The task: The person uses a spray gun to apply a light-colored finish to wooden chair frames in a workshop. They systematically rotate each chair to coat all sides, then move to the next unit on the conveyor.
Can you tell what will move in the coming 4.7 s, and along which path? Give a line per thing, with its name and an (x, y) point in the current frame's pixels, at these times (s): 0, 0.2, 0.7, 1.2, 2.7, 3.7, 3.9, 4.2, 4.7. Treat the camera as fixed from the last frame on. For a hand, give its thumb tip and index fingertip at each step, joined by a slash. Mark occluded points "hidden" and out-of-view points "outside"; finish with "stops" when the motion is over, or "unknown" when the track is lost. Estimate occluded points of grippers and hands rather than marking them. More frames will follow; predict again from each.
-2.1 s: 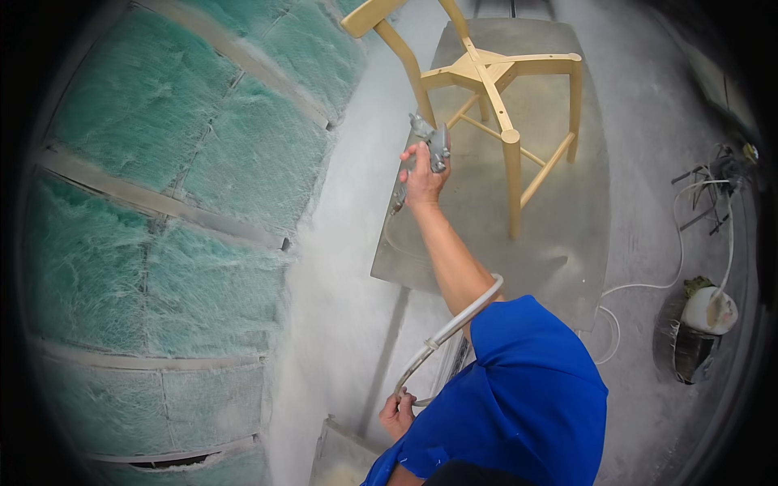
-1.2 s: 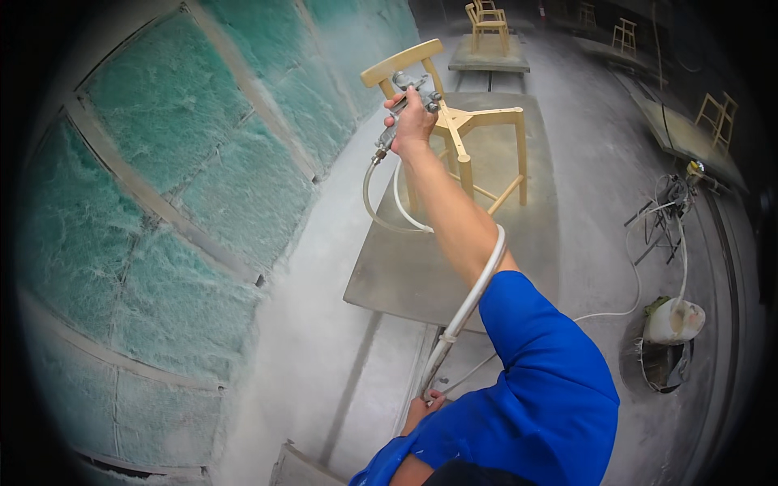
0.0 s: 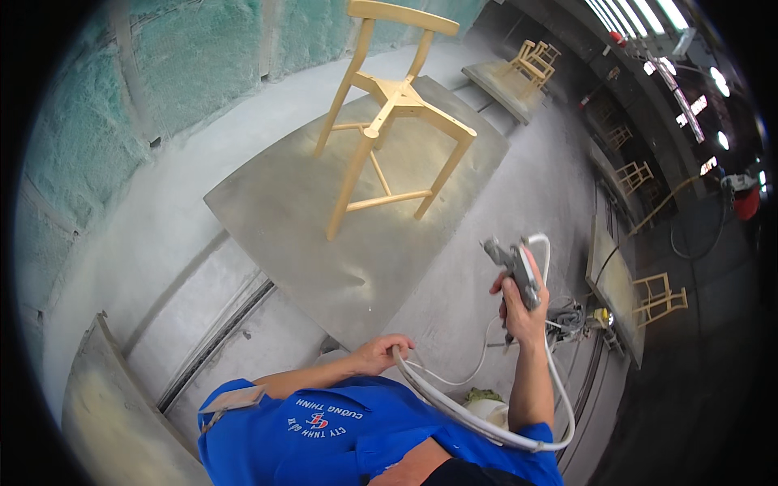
grey metal spray gun: (518, 267) (481, 128) outside (539, 41) (529, 70) (469, 75) (489, 61) (485, 60) (504, 92)
white spray hose: (504, 435) (525, 368) (513, 203) (578, 249) (566, 226) (531, 192) (552, 181) (565, 203) (564, 212)
left hand: (405, 358)/(403, 356) (388, 332)/(386, 331) (401, 305)/(401, 302) (454, 281)/(452, 281) (426, 255)/(424, 254) (466, 245)/(464, 245) (466, 240)/(462, 246) (459, 247)/(457, 252) (459, 260)/(457, 255)
right hand: (505, 279)/(516, 245) (465, 136)/(461, 101) outside (530, 33)/(528, 35) (524, 72)/(519, 64) (467, 71)/(459, 70) (487, 63)/(488, 45) (486, 70)/(480, 51) (502, 94)/(494, 85)

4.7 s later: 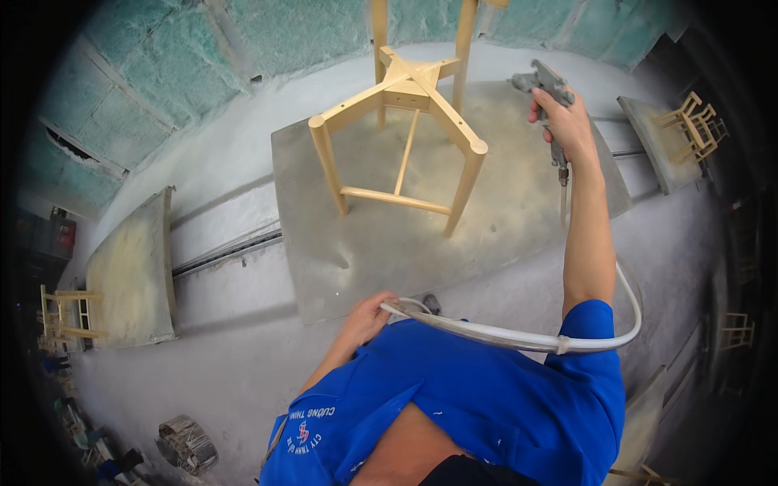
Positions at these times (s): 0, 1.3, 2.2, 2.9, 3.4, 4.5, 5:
grey metal spray gun: (547, 90) (440, 211) (397, 169) (326, 265) (335, 261) (524, 281) (567, 219)
white spray hose: (565, 344) (545, 362) (453, 427) (434, 409) (412, 417) (510, 370) (553, 333)
left hand: (391, 309)/(395, 301) (344, 325)/(346, 318) (311, 336)/(312, 333) (295, 355)/(297, 353) (297, 343)/(299, 341) (424, 322)/(428, 314) (449, 293)/(457, 285)
right hand: (535, 91)/(534, 76) (450, 230)/(420, 195) (398, 183)/(391, 151) (338, 285)/(319, 256) (342, 276)/(326, 244) (517, 275)/(517, 269) (565, 217)/(562, 204)

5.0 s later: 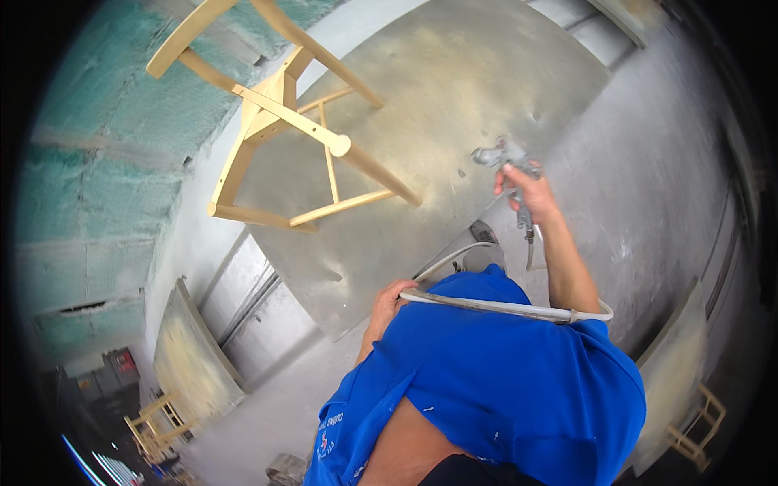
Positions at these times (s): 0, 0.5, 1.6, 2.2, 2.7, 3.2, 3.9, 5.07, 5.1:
grey metal spray gun: (511, 164) (410, 108) (447, 41) (356, 13) (279, 306) (301, 409) (300, 412) (276, 454) (272, 455)
white spray hose: (535, 312) (559, 188) (532, 216) (483, 208) (412, 376) (292, 339) (279, 318) (239, 427) (238, 429)
left hand: (411, 299)/(415, 288) (462, 276)/(459, 273) (455, 292)/(450, 279) (441, 337)/(437, 329) (418, 360)/(408, 355) (381, 378)/(378, 372) (416, 383)/(419, 384) (363, 412)/(370, 409) (361, 412)/(369, 410)
right hand: (503, 166)/(498, 145) (413, 119)/(399, 98) (440, 33)/(432, 27) outside/(337, 2) (292, 316)/(250, 301) (314, 409)/(297, 415) (307, 410)/(299, 419) (280, 455)/(279, 459) (277, 455)/(275, 459)

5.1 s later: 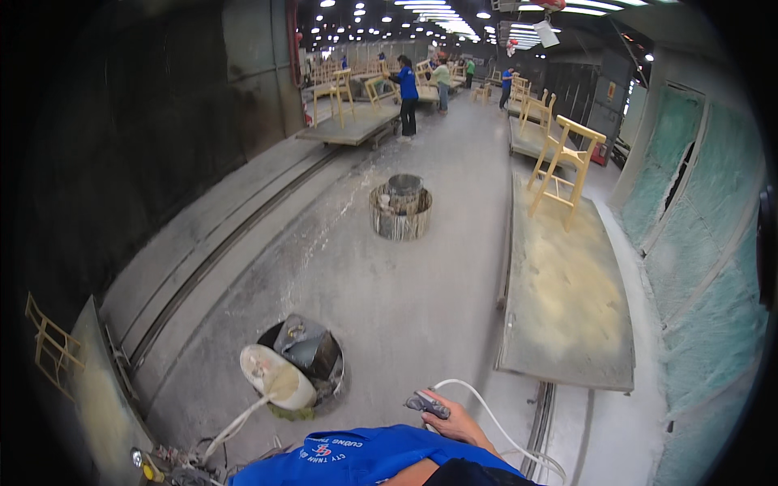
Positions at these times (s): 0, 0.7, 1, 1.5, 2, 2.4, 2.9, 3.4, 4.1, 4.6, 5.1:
grey metal spray gun: (428, 406) (464, 330) (442, 290) (413, 255) (443, 219) (468, 220) (478, 190) (513, 200) (531, 226) (526, 202) (526, 187)
white spray hose: (498, 425) (557, 392) (507, 321) (487, 271) (506, 240) (510, 244) (506, 208) (530, 208) (541, 236) (517, 205) (525, 176)
left hand: (356, 440)/(351, 441) (376, 352)/(376, 358) (347, 308)/(352, 315) (334, 289)/(335, 291) (378, 293)/(376, 296) (397, 283)/(395, 288) (408, 238)/(407, 242) (521, 182)/(521, 186) (592, 142)/(587, 141) (584, 140)/(580, 137) (589, 146)/(593, 143)
right hand: (420, 419)/(421, 393) (467, 325)/(458, 316) (437, 290)/(436, 283) (415, 250)/(406, 251) (442, 217)/(437, 215) (467, 216)/(465, 218) (477, 188)/(478, 189) (511, 196)/(516, 200) (528, 222)/(536, 230) (524, 198)/(531, 206) (523, 183)/(530, 191)

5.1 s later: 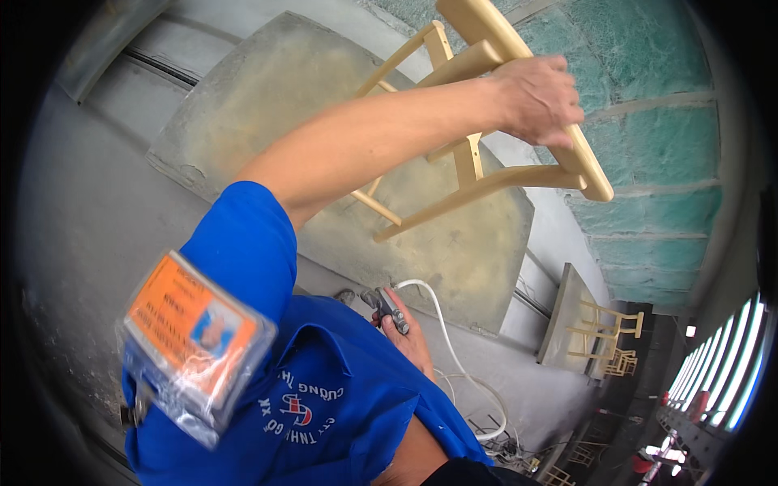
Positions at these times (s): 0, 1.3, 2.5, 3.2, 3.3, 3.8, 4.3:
grey metal spray gun: (388, 309) (401, 291) (468, 134) (476, 110) (467, 114) (461, 103) (475, 114)
white spray hose: (459, 364) (478, 341) (412, 213) (434, 195) (429, 194) (415, 185) (428, 205)
light wooden chair frame: (462, 152) (463, 57) (467, 66) (467, 57) stops
left hand: (560, 144)/(567, 119) (343, 126)/(336, 111) (422, 56)/(408, 55) (419, 50)/(407, 51) (420, 51)/(407, 52) (411, 60)/(399, 60) (413, 62)/(401, 62)
right hand: (382, 317)/(388, 292) (397, 296)/(396, 276) (468, 129)/(471, 134) (488, 111)/(483, 106) (487, 113)/(483, 108) (469, 98)/(464, 94) (473, 109)/(471, 109)

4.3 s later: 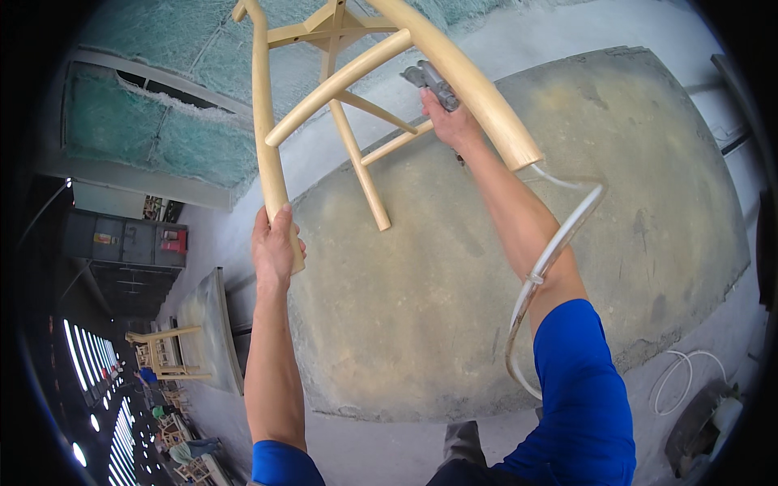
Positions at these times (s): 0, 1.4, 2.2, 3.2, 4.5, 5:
grey metal spray gun: (434, 85) (507, 194) (434, 247) (415, 340) (340, 60) (403, 27)
white spray hose: (541, 270) (601, 406) (496, 404) outside (691, 444) (680, 441)
light wooden chair frame: (334, 55) (338, 103) (344, 103) (333, 79) (323, 6) outside
left hand: (285, 205)/(288, 213) (261, 172)/(290, 185) (267, 185)/(294, 194) (273, 165)/(300, 173) (335, 242)/(342, 243) (358, 245)/(354, 237)
right hand: (422, 89)/(423, 89) (493, 198)/(509, 163) (431, 232)/(428, 234) (405, 343)/(416, 319) (324, 93)/(323, 4) (385, 52)/outside

